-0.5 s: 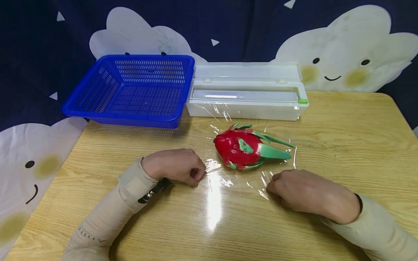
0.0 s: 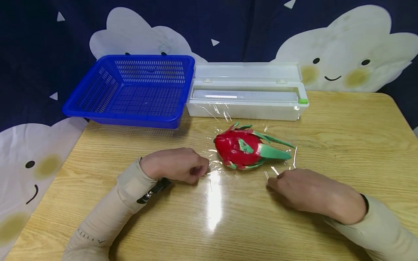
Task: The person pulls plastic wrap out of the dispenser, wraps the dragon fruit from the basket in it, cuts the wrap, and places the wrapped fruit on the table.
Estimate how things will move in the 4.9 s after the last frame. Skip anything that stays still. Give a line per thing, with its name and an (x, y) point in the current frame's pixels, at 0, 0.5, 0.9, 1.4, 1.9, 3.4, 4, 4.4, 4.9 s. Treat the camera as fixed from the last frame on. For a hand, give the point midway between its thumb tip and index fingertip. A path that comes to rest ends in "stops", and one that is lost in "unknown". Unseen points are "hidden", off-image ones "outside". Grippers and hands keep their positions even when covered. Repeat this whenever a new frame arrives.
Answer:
clear plastic wrap sheet: (245, 171) (245, 170) (245, 168) (245, 164) (245, 160) (247, 150) (248, 147) (248, 144) (249, 143)
left hand: (199, 179) (200, 179) (200, 175) (198, 168) (200, 161) (203, 148) (207, 145) (210, 142) (213, 141)
right hand: (281, 194) (282, 191) (286, 191) (290, 190) (290, 190) (293, 169) (292, 160) (291, 157) (289, 156)

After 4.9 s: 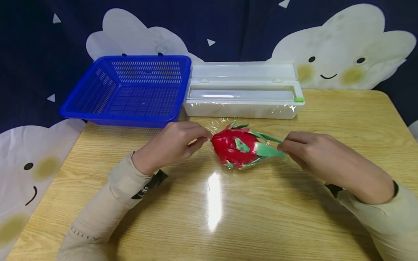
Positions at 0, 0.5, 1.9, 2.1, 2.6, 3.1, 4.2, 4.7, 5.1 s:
left hand: (210, 140) (218, 138) (224, 137) (225, 136) (224, 135) (225, 136) (224, 134) (222, 134) (221, 138)
right hand: (284, 154) (279, 150) (265, 143) (264, 142) (259, 139) (261, 137) (262, 140) (259, 144) (257, 146)

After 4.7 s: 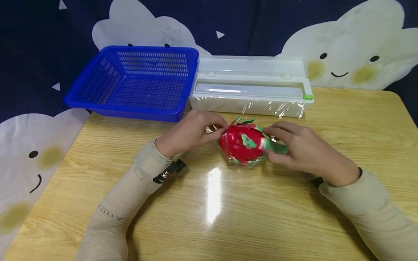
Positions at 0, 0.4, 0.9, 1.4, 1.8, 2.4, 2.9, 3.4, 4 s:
left hand: (227, 130) (226, 135) (231, 148) (230, 148) (230, 144) (230, 144) (229, 143) stops
right hand: (266, 142) (263, 145) (264, 143) (264, 142) (257, 144) (258, 140) (261, 138) stops

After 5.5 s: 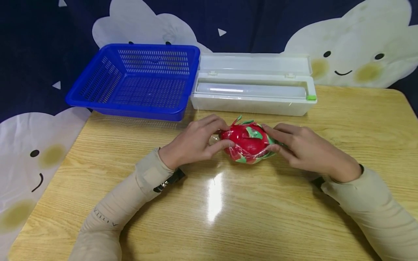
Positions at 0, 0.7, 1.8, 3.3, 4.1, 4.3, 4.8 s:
red dragon fruit: (250, 142) (250, 143) (249, 146) (248, 151) (248, 155) stops
left hand: (232, 137) (234, 138) (232, 138) (231, 141) (229, 144) stops
right hand: (267, 138) (268, 137) (267, 139) (266, 142) (264, 144) (263, 144) (263, 147)

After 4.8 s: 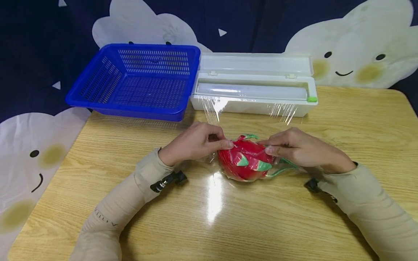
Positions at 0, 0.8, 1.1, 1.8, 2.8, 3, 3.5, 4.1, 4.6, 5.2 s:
left hand: (229, 148) (227, 151) (227, 152) (227, 143) (232, 147) (232, 150) stops

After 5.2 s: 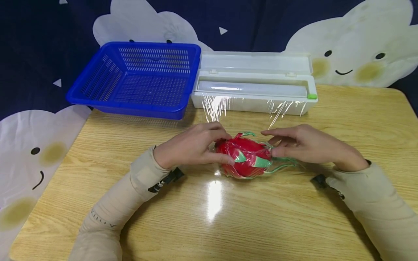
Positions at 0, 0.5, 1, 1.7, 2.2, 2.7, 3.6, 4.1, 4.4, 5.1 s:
red dragon fruit: (247, 157) (246, 155) (246, 152) (246, 148) (246, 146) (246, 144) stops
left hand: (234, 151) (232, 149) (229, 144) (227, 139) (227, 136) (228, 137) (218, 139) (219, 145) (216, 143) (218, 133)
right hand: (269, 144) (277, 148) (272, 152) (269, 148) (268, 145) (270, 143) stops

